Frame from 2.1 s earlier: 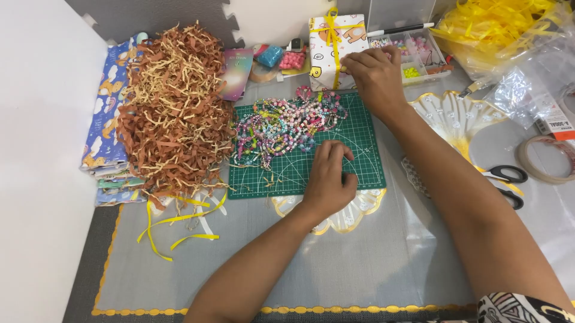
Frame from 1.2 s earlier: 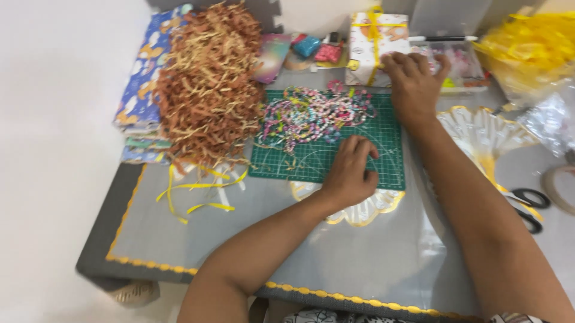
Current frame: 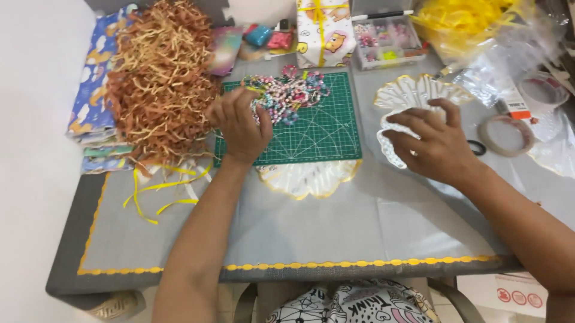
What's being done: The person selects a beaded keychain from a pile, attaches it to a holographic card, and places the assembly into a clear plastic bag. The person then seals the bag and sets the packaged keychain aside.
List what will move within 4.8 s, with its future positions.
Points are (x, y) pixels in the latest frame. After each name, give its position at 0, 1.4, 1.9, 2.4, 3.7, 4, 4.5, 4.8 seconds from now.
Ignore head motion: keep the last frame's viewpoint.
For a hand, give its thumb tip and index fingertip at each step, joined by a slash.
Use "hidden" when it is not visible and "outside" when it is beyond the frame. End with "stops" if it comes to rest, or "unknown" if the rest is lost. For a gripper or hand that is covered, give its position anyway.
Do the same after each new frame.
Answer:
pink holographic keychain card: (225, 50) (246, 33) (251, 35) (267, 25) (395, 165) (401, 159) (419, 156) (415, 153)
left hand: (256, 109)/(257, 94) (225, 60)/(232, 61) (235, 59)/(242, 54) (260, 46)/(249, 41) (380, 160)/(382, 156) (367, 151)/(371, 148) (370, 151)/(372, 152) (371, 145)/(371, 150)
right hand: (390, 134)/(388, 136) (423, 131)/(415, 126) (424, 133)/(416, 127) (424, 133)/(417, 129) (388, 167)/(391, 152) (374, 154)/(377, 146) (375, 156)/(376, 142) (383, 143)/(378, 146)

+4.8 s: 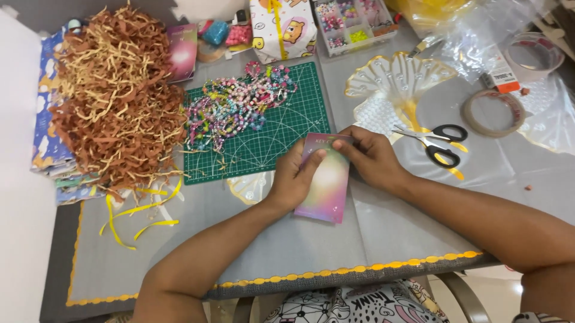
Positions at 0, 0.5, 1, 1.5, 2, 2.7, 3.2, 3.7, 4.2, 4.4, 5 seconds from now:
pink holographic keychain card: (325, 179) (319, 173) (276, 170) stops
pile of colorful beaded keychains: (238, 104) (238, 104) (238, 104) (238, 104) (238, 104) (236, 100) (229, 99) (233, 101) (216, 106) (218, 105) (229, 103)
left hand: (320, 149)/(323, 152) (290, 143)/(289, 137) (295, 141)/(298, 139) (206, 167)/(214, 169) (191, 146)/(198, 147) (215, 121)/(206, 105) (206, 122)/(190, 100) (223, 134)/(218, 108) (248, 129)/(244, 105) (243, 127)/(247, 110) (258, 139)/(247, 110)
right hand: (335, 142)/(331, 146) (346, 125)/(350, 122) (300, 120)/(296, 111) (262, 147)/(260, 147) (260, 149)/(256, 146) (270, 142)/(266, 139) (267, 94)/(261, 88) (270, 100)/(270, 99) (244, 93)/(246, 91) (244, 103)/(244, 99) (260, 89)/(259, 86)

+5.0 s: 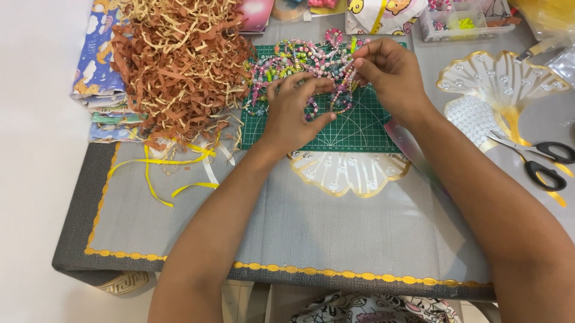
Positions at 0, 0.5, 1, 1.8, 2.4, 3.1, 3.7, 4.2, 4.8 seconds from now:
left hand: (336, 117)/(333, 82) (330, 113)/(334, 102) (317, 105)/(326, 80) (313, 100)/(317, 68) (329, 91)/(323, 88) (318, 97)/(322, 91) (313, 101)/(316, 96) (312, 103)/(313, 77) (326, 98)/(324, 84)
right hand: (355, 61)/(355, 57) (354, 72)/(352, 65) (348, 114)/(346, 112) (367, 68)/(366, 70) (334, 88)/(329, 85) (352, 73)/(343, 69) (350, 82)/(334, 87) (322, 95)/(327, 85) (334, 76)/(334, 77)

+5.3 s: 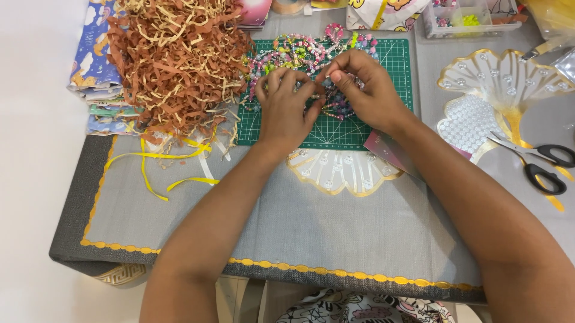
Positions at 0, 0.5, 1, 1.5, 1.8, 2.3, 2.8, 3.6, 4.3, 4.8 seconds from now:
pile of colorful beaded keychains: (312, 65) (314, 69) (315, 65) (315, 68) (315, 67) (313, 66) (314, 68) (313, 77) stops
left hand: (321, 100)/(319, 94) (317, 99)/(313, 93) (313, 99)/(316, 81) (313, 100)/(311, 80) (313, 100)/(311, 98) (315, 99)/(314, 90) (301, 81)/(306, 84) (270, 62)/(261, 50) (284, 66)/(290, 55) (300, 82)/(311, 67)
right hand: (332, 74)/(328, 76) (345, 70)/(340, 62) (331, 91)/(332, 72) (351, 74)/(340, 74) (341, 79)/(334, 74) (333, 83)/(334, 77) (334, 73)/(335, 73) (351, 58)/(354, 53) (344, 69)/(342, 65) (342, 71)/(343, 63)

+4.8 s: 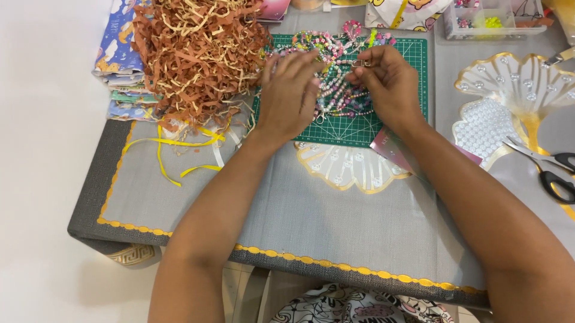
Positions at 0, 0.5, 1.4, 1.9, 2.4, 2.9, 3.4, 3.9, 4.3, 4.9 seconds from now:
pink and lime-green beaded keychain: hidden hidden (284, 64) (288, 60) (291, 61) (288, 64) (289, 65) (326, 68) (337, 72) (337, 67)
pile of colorful beaded keychains: (332, 72) (327, 72) (323, 77) (325, 79) (320, 79) (325, 80) (333, 82) stops
left hand: (316, 77)/(328, 63) (313, 86)/(314, 60) (290, 76)/(286, 75) (269, 37)/(276, 45) (278, 42)/(281, 52) (267, 45)/(273, 49) (278, 42)/(283, 44) (315, 61)/(322, 58) (329, 94)/(329, 72) (305, 62)/(300, 50)
right hand: (358, 69)/(360, 60) (360, 64)/(361, 65) (364, 64)/(359, 65) (363, 64)/(359, 64) (329, 88)/(332, 67) (367, 49)/(369, 50) (346, 72)/(345, 37) (321, 93)/(333, 95) (354, 54)/(354, 62) (367, 43)/(362, 52)

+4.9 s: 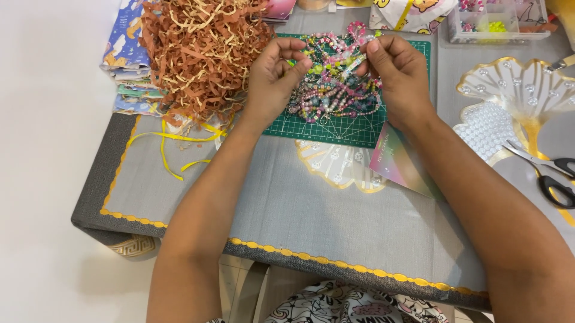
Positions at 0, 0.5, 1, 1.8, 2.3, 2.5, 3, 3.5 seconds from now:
pink and lime-green beaded keychain: (340, 66) (412, 33) (415, 47) (458, 39) (421, 32) (442, 50) (428, 72) (414, 94)
pile of colorful beaded keychains: (336, 81) (343, 71) (327, 72) (370, 91) stops
left hand: (308, 61)/(304, 49) (337, 107)/(343, 90) (367, 70)/(378, 49) (454, 45)/(429, 58) (407, 25)/(405, 45) outside/(393, 24) unknown
right hand: (370, 44)/(365, 52) outside/(421, 7) (439, 7)/(442, 18) outside outside (445, 5)/(446, 18) (436, 17)/(440, 40) outside/(428, 7)

